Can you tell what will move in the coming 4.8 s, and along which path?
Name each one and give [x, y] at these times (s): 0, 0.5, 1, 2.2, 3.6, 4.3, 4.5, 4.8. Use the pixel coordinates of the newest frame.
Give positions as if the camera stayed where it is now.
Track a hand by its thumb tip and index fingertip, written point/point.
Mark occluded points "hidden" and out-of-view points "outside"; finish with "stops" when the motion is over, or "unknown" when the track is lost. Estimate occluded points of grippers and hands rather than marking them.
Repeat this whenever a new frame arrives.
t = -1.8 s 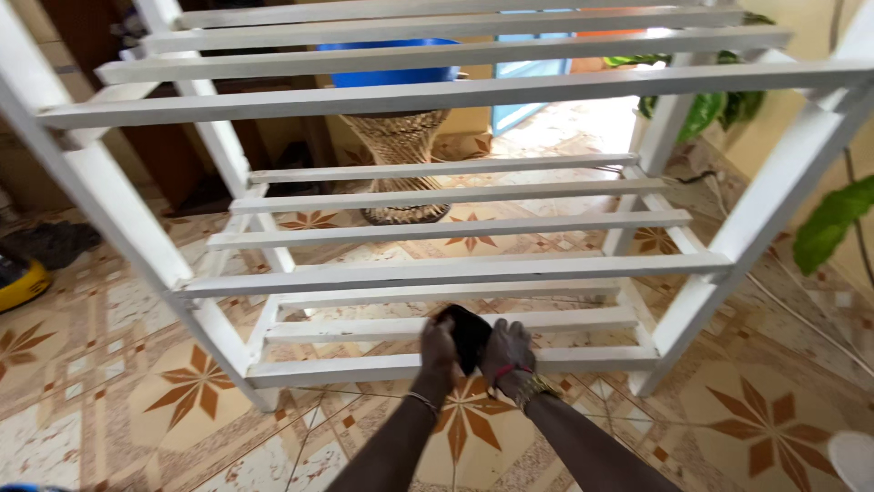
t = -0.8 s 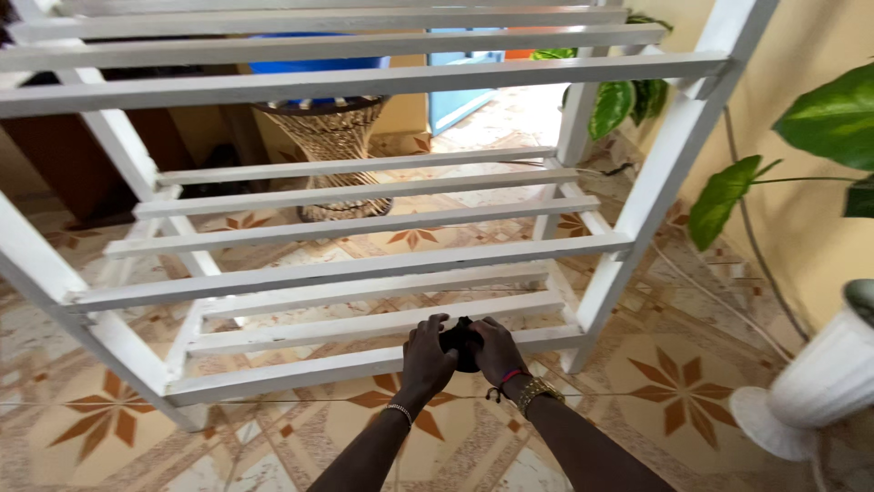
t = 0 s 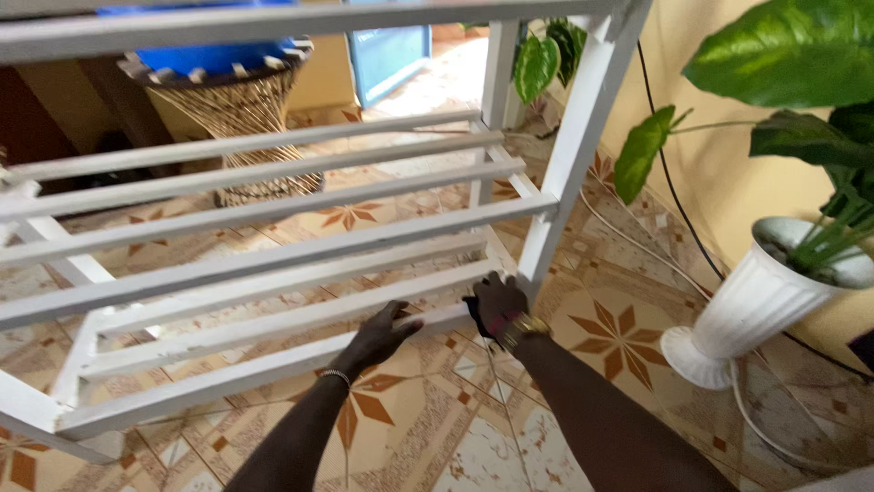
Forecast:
black cleaning cloth: [479, 309] [417, 318] [495, 287] [499, 297] [530, 336] [536, 276] [530, 305] [519, 322]
left hand: [425, 326]/[411, 306] [410, 343]/[401, 313] [420, 370]/[396, 323] [420, 367]/[399, 318] [422, 365]/[401, 315] stops
right hand: [469, 304]/[478, 297] [420, 318]/[421, 312] [505, 307]/[503, 283] [492, 314]/[496, 287] [530, 335]/[536, 335] [562, 249]/[552, 254] [538, 291]/[526, 290] [525, 312]/[518, 313]

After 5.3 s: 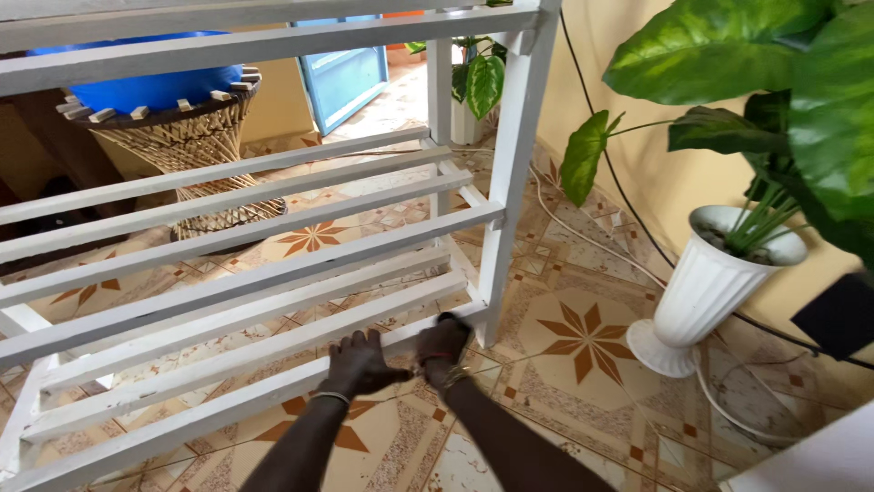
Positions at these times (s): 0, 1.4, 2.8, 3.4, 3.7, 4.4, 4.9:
black cleaning cloth: [452, 328] hidden [243, 399] [261, 381] [252, 388] outside [86, 383]
left hand: [409, 378]/[373, 339] [398, 355]/[403, 329] [220, 419]/[232, 387] [282, 381]/[273, 368] [235, 395]/[244, 379] [108, 460]/[98, 464] [100, 401]/[75, 389]
right hand: [424, 328]/[428, 335] [406, 334]/[412, 326] [281, 418]/[269, 374] [294, 404]/[288, 368] [263, 405]/[294, 360] [285, 413]/[293, 371] [287, 416]/[298, 379]

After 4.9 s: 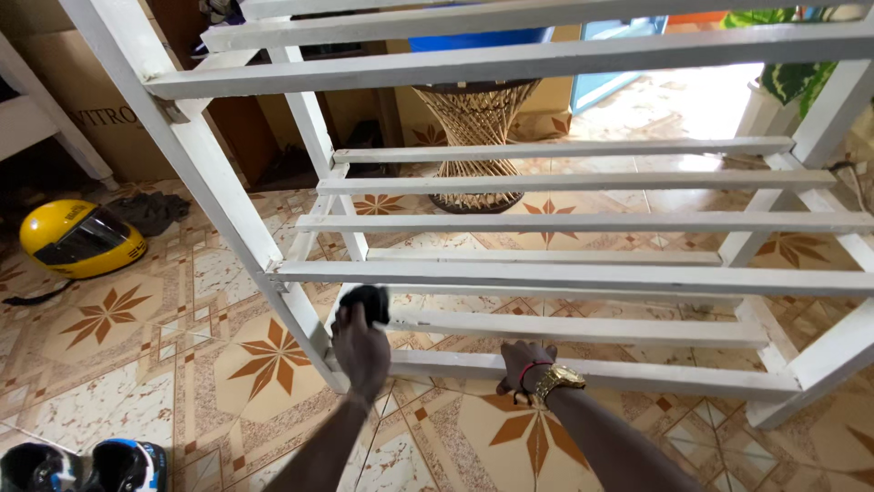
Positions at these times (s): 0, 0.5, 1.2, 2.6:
black cleaning cloth: [365, 305] [488, 319] [588, 325] [635, 314]
left hand: [370, 322]/[358, 307] [488, 328]/[482, 328] [591, 332]/[591, 319] [637, 338]/[634, 314]
right hand: [500, 397]/[512, 364] [496, 379]/[503, 337] [609, 369]/[626, 327] [600, 361]/[638, 310]

